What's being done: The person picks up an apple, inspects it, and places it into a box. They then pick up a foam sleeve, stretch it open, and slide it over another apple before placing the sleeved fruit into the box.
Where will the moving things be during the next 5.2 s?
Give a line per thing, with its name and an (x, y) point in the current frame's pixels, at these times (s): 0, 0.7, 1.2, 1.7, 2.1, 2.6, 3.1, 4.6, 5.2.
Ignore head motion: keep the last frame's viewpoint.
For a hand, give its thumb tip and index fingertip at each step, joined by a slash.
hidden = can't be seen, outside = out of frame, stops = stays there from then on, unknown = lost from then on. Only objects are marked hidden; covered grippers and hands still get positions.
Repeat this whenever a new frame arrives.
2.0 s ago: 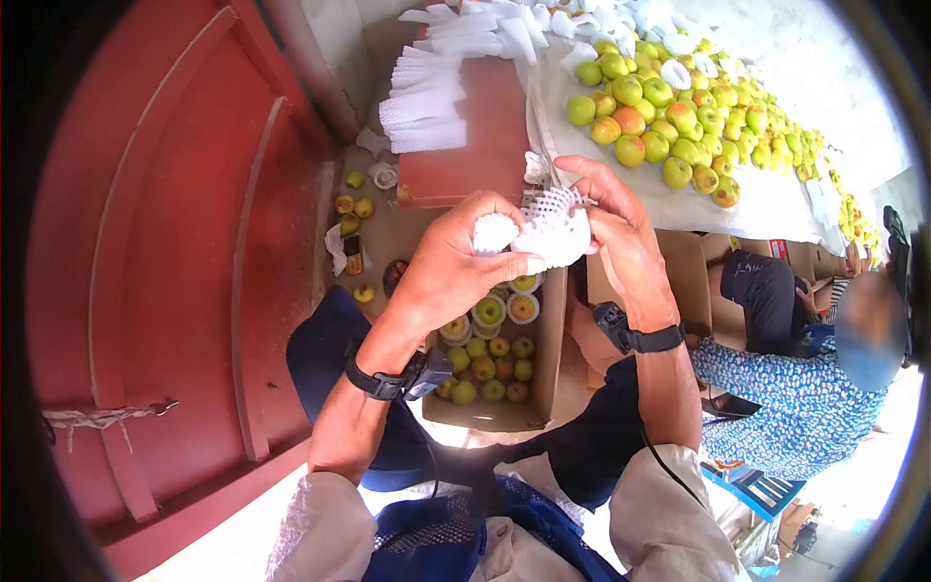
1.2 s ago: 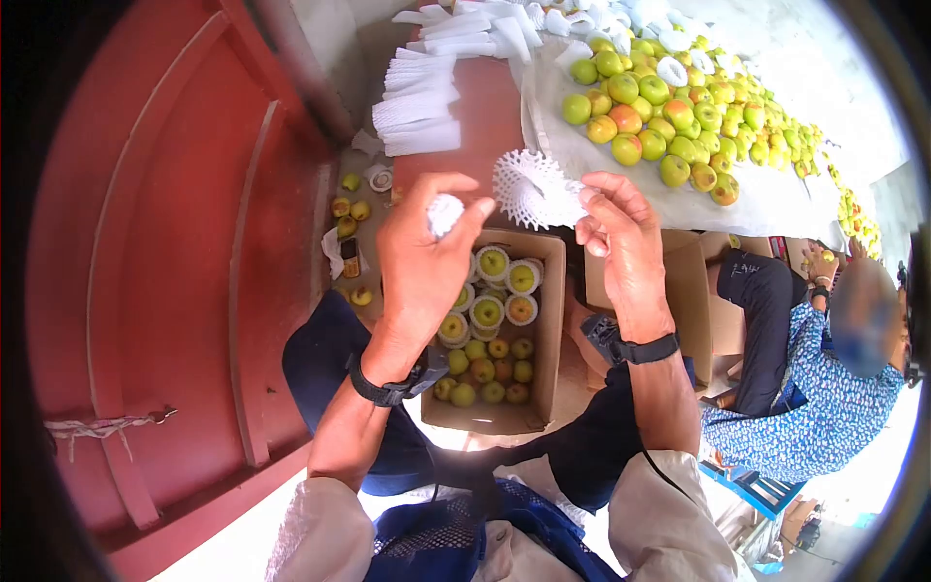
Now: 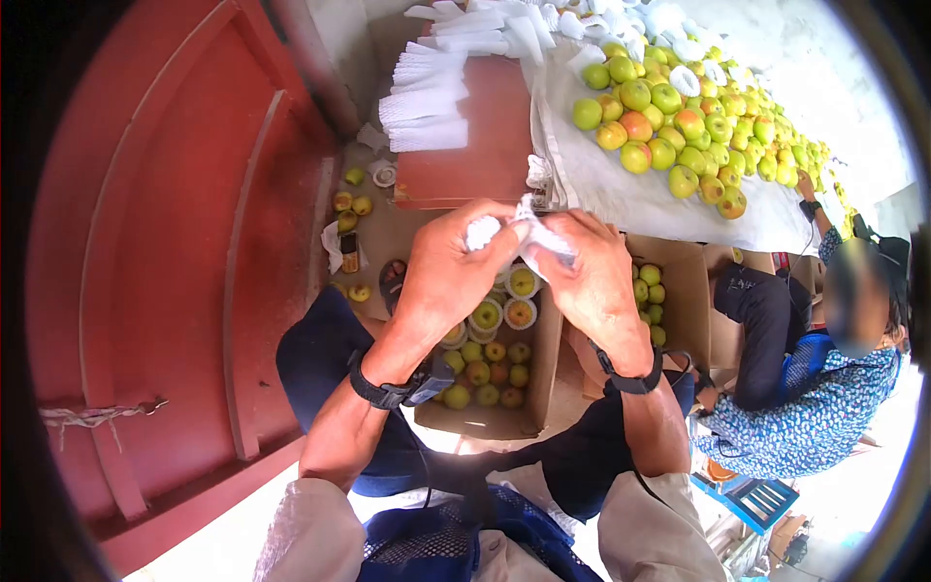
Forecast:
white foam net sleeve: (541, 237) (539, 246) (540, 229) (518, 210) (532, 242) (548, 228) (531, 249) (507, 216) (509, 237)
white foam net sleeve: (482, 233) (474, 232) (486, 225) (466, 214) (471, 261) (494, 252) (498, 248) hidden hidden
left hand: (519, 229)/(520, 222) (534, 237)/(520, 218) (532, 220)/(524, 214) (508, 204)/(503, 207) (513, 228)/(511, 224) (502, 215)/(518, 206) (495, 216)/(540, 206) (542, 207)/(534, 194) (499, 164)/(515, 201)
right hand: (539, 250)/(550, 218) (548, 224)/(547, 205) (549, 233)/(560, 204) (535, 242)/(544, 205) (530, 264)/(520, 239) (549, 243)/(539, 227) (536, 253)/(515, 249) (517, 265)/(525, 224) (514, 251)/(527, 234)

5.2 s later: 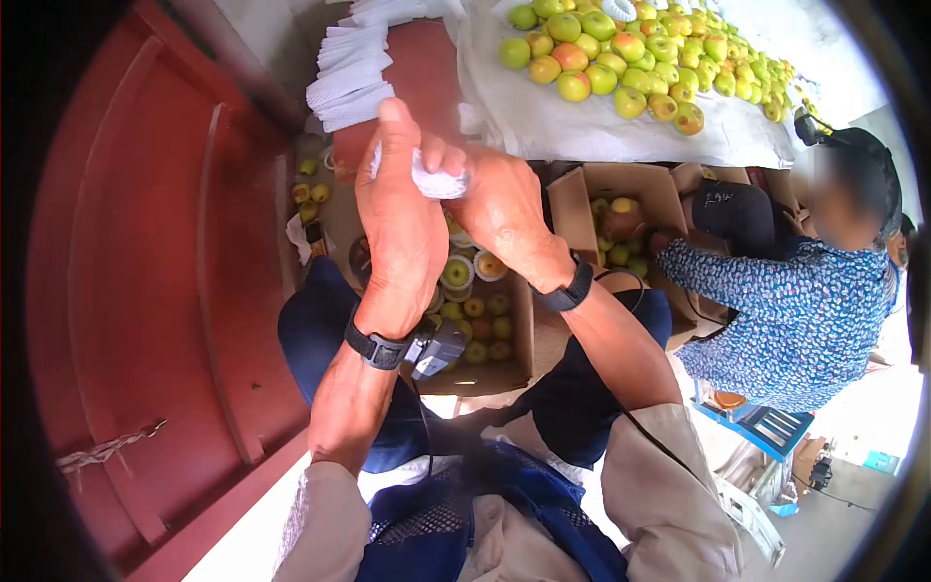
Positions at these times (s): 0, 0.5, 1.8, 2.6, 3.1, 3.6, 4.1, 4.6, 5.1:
white foam net sleeve: (429, 176) (472, 187) (482, 253) (476, 236) (491, 181) (536, 277) (554, 320) (559, 335) (480, 223)
left hand: (391, 106)/(418, 137) (411, 78)/(442, 142) (425, 153)/(445, 228) (415, 122)/(433, 199) (472, 110)/(490, 191) (493, 122)/(520, 238) (508, 162)/(538, 305) (497, 193)/(537, 302) (387, 112)/(448, 167)
right hand: (446, 193)/(455, 173) (476, 196)/(485, 197) (493, 246)/(500, 243) (482, 227)/(489, 203) (492, 222)/(510, 216) (518, 283)/(525, 280) (518, 322)/(525, 322) (562, 336)/(570, 333) (493, 281)/(527, 227)

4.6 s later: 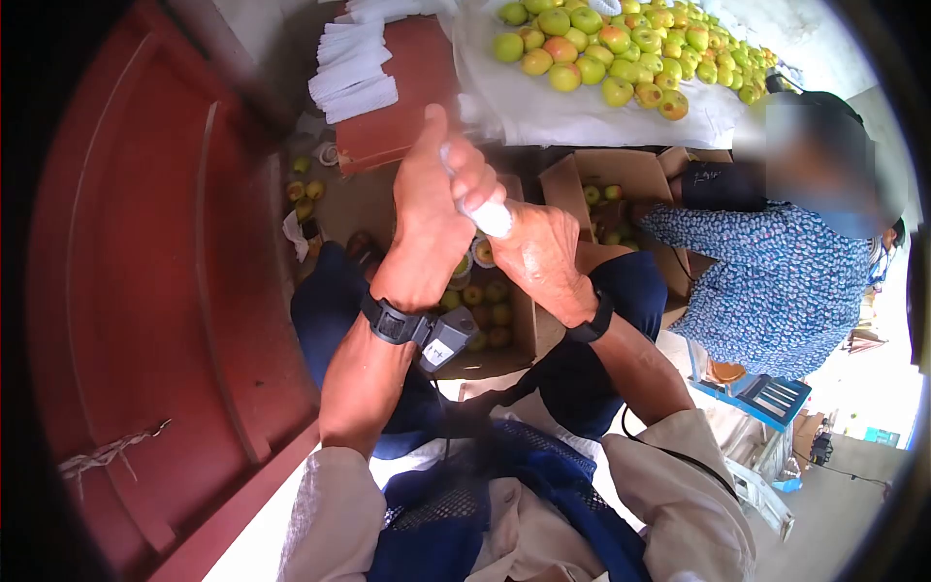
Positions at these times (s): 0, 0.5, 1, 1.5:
white foam net sleeve: (482, 208) (428, 146) (420, 135) (359, 161)
left hand: (424, 110)/(448, 163) (369, 83)/(406, 112) (418, 116)/(445, 124) (368, 151)/(380, 144)
right hand: (495, 226)/(501, 223) (441, 188)/(461, 149) (450, 152)/(426, 165) (381, 209)/(396, 159)

